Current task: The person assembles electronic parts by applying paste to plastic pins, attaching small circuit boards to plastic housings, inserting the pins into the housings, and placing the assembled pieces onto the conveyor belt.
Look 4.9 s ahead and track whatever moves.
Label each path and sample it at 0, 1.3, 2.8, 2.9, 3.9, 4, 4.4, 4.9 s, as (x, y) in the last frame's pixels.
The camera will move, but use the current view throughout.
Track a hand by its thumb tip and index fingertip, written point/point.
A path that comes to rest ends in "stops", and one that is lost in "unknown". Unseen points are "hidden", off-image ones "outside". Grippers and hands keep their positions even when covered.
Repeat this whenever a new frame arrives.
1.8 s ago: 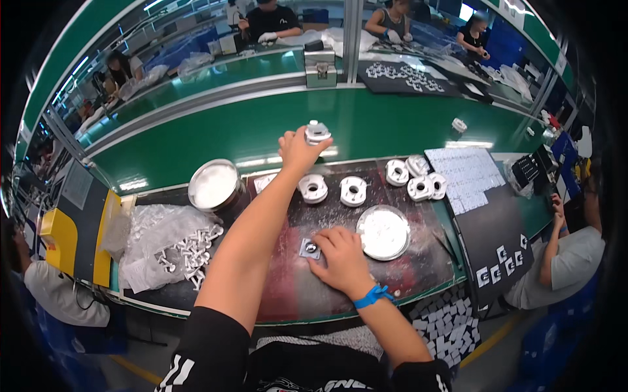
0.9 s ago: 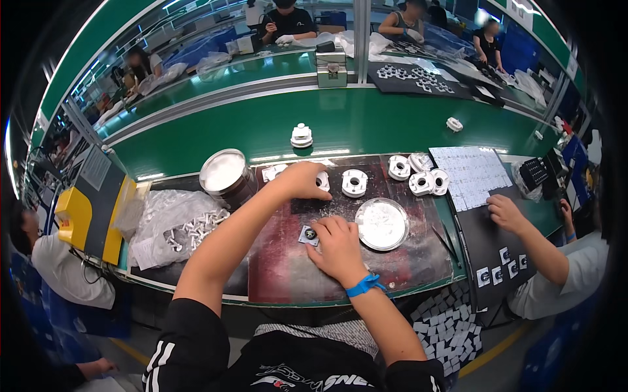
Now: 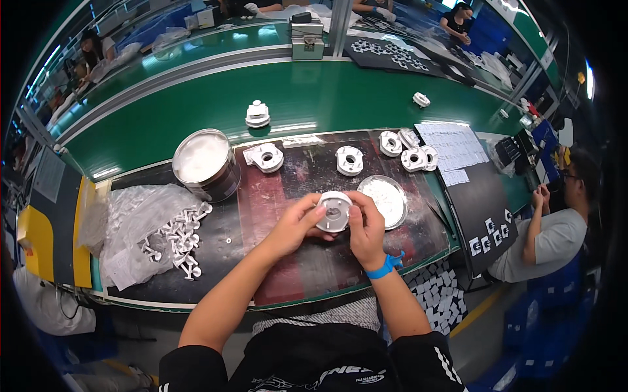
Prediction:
round white plastic housing: (334, 212) (279, 177) (315, 209) (313, 212) (290, 191) (296, 191) (284, 189) (297, 191)
small square circuit board: hidden (306, 224) (326, 181) (330, 177) (354, 170) (356, 170) (338, 182) (305, 195)
left hand: (322, 205)/(331, 203) (284, 185)/(277, 163) (322, 179)/(328, 188) (321, 181)/(327, 188) (303, 185)/(295, 178) (305, 185)/(295, 174) (285, 183)/(293, 176) (291, 190)/(302, 179)
right hand: (349, 207)/(348, 196) (311, 237)/(302, 205) (325, 196)/(331, 168) (330, 187)/(334, 167) (367, 171)/(351, 154) (370, 171)/(351, 159) (343, 193)/(335, 175) (317, 209)/(314, 191)

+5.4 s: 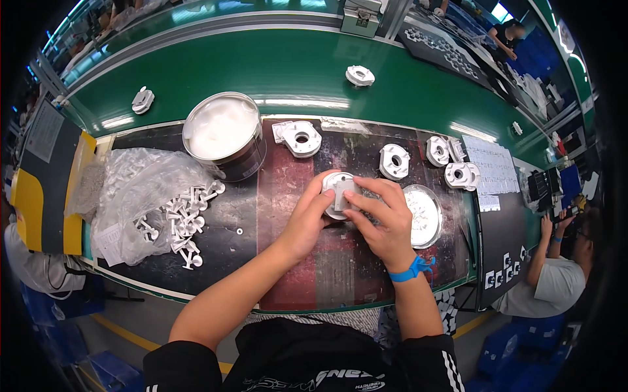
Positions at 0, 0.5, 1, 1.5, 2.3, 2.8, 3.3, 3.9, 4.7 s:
round white plastic housing: (339, 194) (338, 189) (344, 182) (354, 189) (337, 191) (334, 190) (352, 188) (344, 187) (337, 187)
round white plastic housing: (360, 75) (360, 75) (331, 68) (355, 122) (354, 141) stops
white plastic pin: hidden hidden hidden hidden hidden hidden hidden (247, 219) (360, 268)
left hand: (330, 190)/(340, 175) (339, 185)/(343, 173) (344, 177)/(344, 168) (350, 183)/(362, 173) (335, 184)/(344, 177) (337, 185)/(341, 174) (354, 181)/(356, 174) (342, 186)/(352, 177) (336, 181)/(344, 174)
right hand: (351, 212)/(352, 195) (387, 186)/(395, 159) (319, 76)/(337, 53) (352, 130)/(352, 95) (504, 251)/(508, 245) (380, 233)/(382, 220) (203, 247)/(192, 244) (255, 221)/(251, 213) (370, 273)/(371, 271)

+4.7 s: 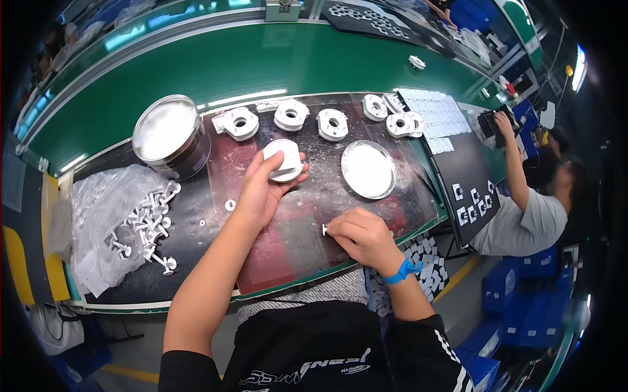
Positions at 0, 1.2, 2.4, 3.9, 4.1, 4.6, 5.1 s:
round white plastic housing: (283, 160) (282, 160) (282, 160) (294, 164) (294, 165) (296, 171) (298, 174)
small square circuit board: (284, 162) (283, 162) (282, 162) (296, 165) (297, 168) (301, 174) (303, 177)
white plastic pin: (326, 230) (363, 180) (361, 160) (335, 127) (319, 128) (317, 139) (312, 142)
left hand: (280, 153)/(287, 147) (279, 154)/(285, 147) (279, 153)/(285, 147) (292, 159)/(296, 149) (292, 158)/(293, 148) (300, 165)/(300, 153) (303, 167)/(301, 155)
right hand: (337, 234)/(336, 230) (363, 173)/(363, 168) (368, 162)/(369, 160) (338, 134)/(335, 116) (323, 135)/(321, 118) (322, 144)/(319, 130) (316, 148)/(316, 134)

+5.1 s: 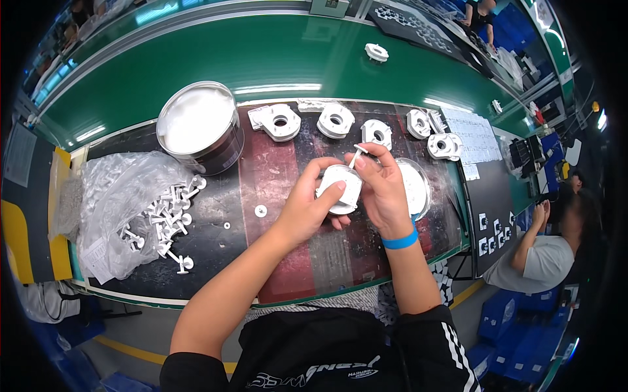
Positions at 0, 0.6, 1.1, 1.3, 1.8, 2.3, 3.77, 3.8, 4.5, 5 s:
round white plastic housing: (339, 189) (337, 189) (337, 192) (334, 189) (314, 123) (255, 65) (202, 72) stops
small square circuit board: (341, 191) (340, 191) (339, 194) (338, 191) (316, 126) (256, 64) hidden hidden hidden hidden
white plastic pin: (356, 155) (356, 155) (356, 162) (349, 167) (330, 103) (263, 51) hidden hidden hidden hidden
round white plastic housing: (377, 52) (377, 52) (377, 52) (377, 52) (377, 52) (377, 52) (353, 171) (350, 174) (346, 214) (330, 202)
small square circuit board: (483, 221) (483, 221) (483, 221) (483, 221) (483, 221) (483, 221) (489, 224) (487, 224) (353, 188) (337, 166)
left hand: (345, 182)/(342, 166) (341, 180)/(339, 167) (341, 180)/(342, 170) (335, 177)/(337, 166) (320, 117)/(317, 103) (273, 62)/(263, 67) (308, 127)/(338, 142) (308, 131)/(336, 141) (327, 165)/(344, 176) (315, 157)/(337, 160)
right hand: (360, 162)/(360, 146) (360, 162)/(359, 148) (358, 172)/(359, 158) (362, 174)/(351, 163) (370, 174)/(368, 166) (331, 194)/(330, 185) (485, 223)/(492, 221) (484, 223)/(491, 221) (364, 200)/(370, 177) (339, 188)/(343, 137)

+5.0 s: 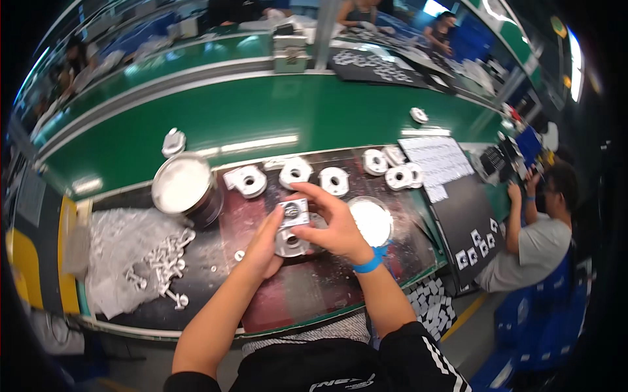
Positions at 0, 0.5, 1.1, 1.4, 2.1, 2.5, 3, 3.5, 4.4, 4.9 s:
white plastic pin: (239, 256) (239, 256) (239, 256) (239, 256) (239, 256) (239, 256) (255, 249) (323, 223) (368, 213) (319, 185)
round white plastic housing: (291, 241) (295, 233) (287, 213) (285, 213) (283, 215) (319, 291) (330, 303) (330, 298) (329, 280) (297, 223)
small square circuit board: (293, 212) (311, 195) (293, 215) (288, 215) (288, 217) (320, 297) (331, 309) (328, 303) (330, 285) (301, 224)
left hand: (280, 206)/(301, 207) (275, 203)/(304, 206) (279, 205)/(288, 198) (278, 206)/(285, 196) (284, 207)/(289, 200) (328, 306)/(353, 269) (337, 315)/(356, 296) (335, 309)/(354, 289) (336, 286)/(348, 266) (298, 217)/(302, 206)
right hand: (298, 229)/(297, 188) (317, 209)/(310, 182) (300, 228)/(297, 196) (298, 226)/(296, 205) (298, 226)/(295, 205) (293, 225)/(287, 216) (267, 251)/(264, 244) (335, 228)/(337, 223) (366, 220)/(369, 207) (325, 190)/(327, 173)

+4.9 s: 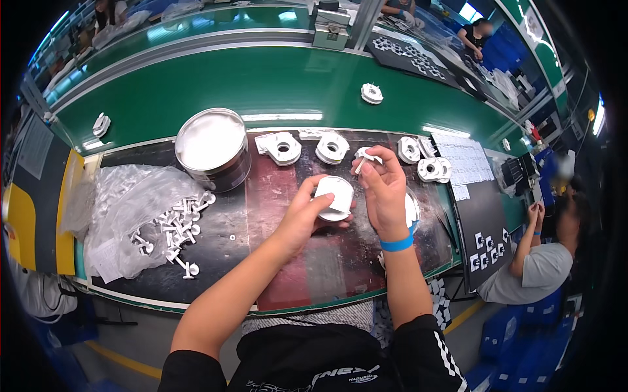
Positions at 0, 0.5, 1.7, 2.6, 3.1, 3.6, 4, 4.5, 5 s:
white plastic pin: (361, 162) (354, 173) (305, 91) hidden hidden hidden hidden hidden hidden
round white plastic housing: (334, 198) (335, 202) (306, 106) (245, 98) stops
small square circuit board: (335, 200) (338, 205) (307, 105) hidden hidden hidden hidden hidden hidden
round white plastic housing: (371, 93) (371, 93) (371, 93) (324, 88) (400, 93) (359, 196) (370, 202) (348, 205) (385, 212)
small square circuit board: (475, 262) (475, 262) (475, 262) (475, 262) (475, 262) (475, 262) (475, 262) (462, 263) hidden
left hand: (331, 193)/(334, 182) (335, 200)/(337, 184) (306, 102)/(303, 102) (305, 80)/(285, 73) (358, 84)/(342, 84) (303, 165)/(313, 161) (299, 170)/(310, 163) (325, 187)/(330, 173) (311, 177)/(327, 173)
right hand: (364, 169)/(368, 152) (358, 178)/(358, 163) (362, 191)/(358, 184) (321, 216)/(321, 207) (321, 226)/(320, 218) (350, 216)/(350, 212) (460, 246)/(465, 237) (472, 252)/(473, 252) (427, 285)/(425, 276)

